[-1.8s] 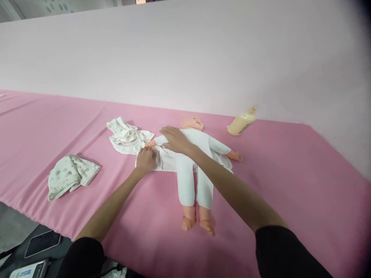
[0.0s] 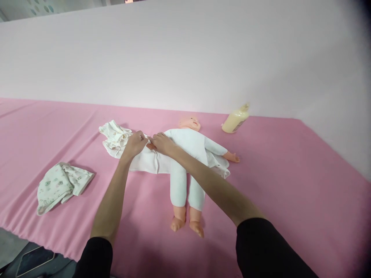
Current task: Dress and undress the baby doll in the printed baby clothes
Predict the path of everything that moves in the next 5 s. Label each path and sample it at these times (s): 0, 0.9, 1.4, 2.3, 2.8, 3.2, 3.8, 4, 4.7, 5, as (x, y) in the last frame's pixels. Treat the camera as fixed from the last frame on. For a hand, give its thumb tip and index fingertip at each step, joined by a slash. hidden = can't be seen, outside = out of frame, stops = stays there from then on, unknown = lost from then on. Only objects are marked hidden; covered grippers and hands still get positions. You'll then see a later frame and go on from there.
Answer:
white printed baby shirt: (153, 160) (155, 156) (156, 155) (156, 152) (167, 149) (166, 151) (163, 155) (163, 156) (168, 137) (170, 138)
left hand: (146, 139)/(144, 141) (150, 134)/(149, 138) (160, 137)/(152, 141) (160, 134)/(156, 135) (175, 127)/(175, 130) unknown
right hand: (153, 144)/(149, 138) (159, 142)/(156, 139) (167, 142)/(166, 135) (170, 141)/(173, 137) (174, 143)/(172, 138) (176, 148)/(176, 141) (176, 151)/(175, 144) (181, 155)/(177, 148) (233, 155)/(233, 153) (234, 155)/(233, 154)

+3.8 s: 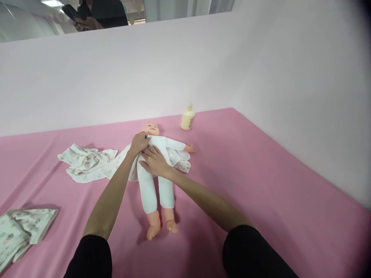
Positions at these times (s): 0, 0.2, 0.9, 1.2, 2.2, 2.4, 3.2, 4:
white printed baby shirt: (132, 167) (133, 168) (134, 148) (136, 149) (140, 151) (140, 152) hidden (176, 153)
left hand: (150, 138)/(148, 140) (146, 143)/(141, 141) (140, 149)/(140, 149) (143, 149)/(138, 148) (172, 145)/(172, 136) (181, 142)/(182, 134) (184, 134)/(181, 129) (182, 132)/(179, 129)
right hand: (140, 161)/(140, 154) (144, 163)/(141, 157) (191, 151)/(192, 148) (191, 150)/(191, 149) (194, 138)/(194, 140) (197, 128)/(191, 132) unknown

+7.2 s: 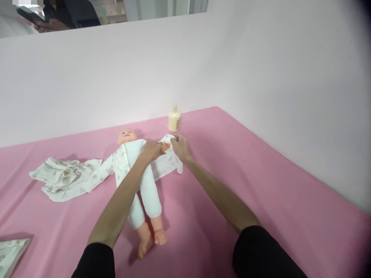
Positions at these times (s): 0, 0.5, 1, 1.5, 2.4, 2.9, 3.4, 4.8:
white printed baby shirt: (164, 161) (164, 162) (163, 163) (162, 162) (153, 158) (146, 165) (141, 162) (141, 161)
left hand: (165, 153)/(160, 149) (164, 155)/(162, 150) (161, 150)/(161, 150) (151, 149)/(155, 145) (150, 150)/(149, 149) (142, 161)/(141, 157) (130, 173)/(132, 163) (136, 170)/(134, 159)

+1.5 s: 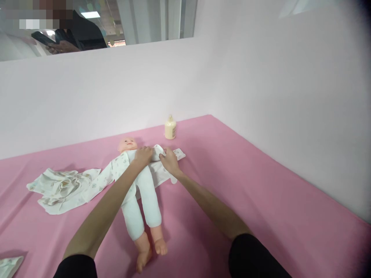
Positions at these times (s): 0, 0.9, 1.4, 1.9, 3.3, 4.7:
white printed baby shirt: (161, 170) (152, 165) (145, 173) (140, 170) (140, 169) (137, 173)
left hand: (149, 157)/(153, 154) (149, 158)/(148, 157) (141, 169)/(139, 166) (129, 181)/(131, 172) (135, 178)/(133, 167) (131, 155)/(128, 155)
right hand: (162, 154)/(162, 152) (156, 154)/(156, 157) (139, 154)/(139, 155) (157, 153)/(159, 154) (160, 184)/(161, 189) (135, 142)/(135, 142)

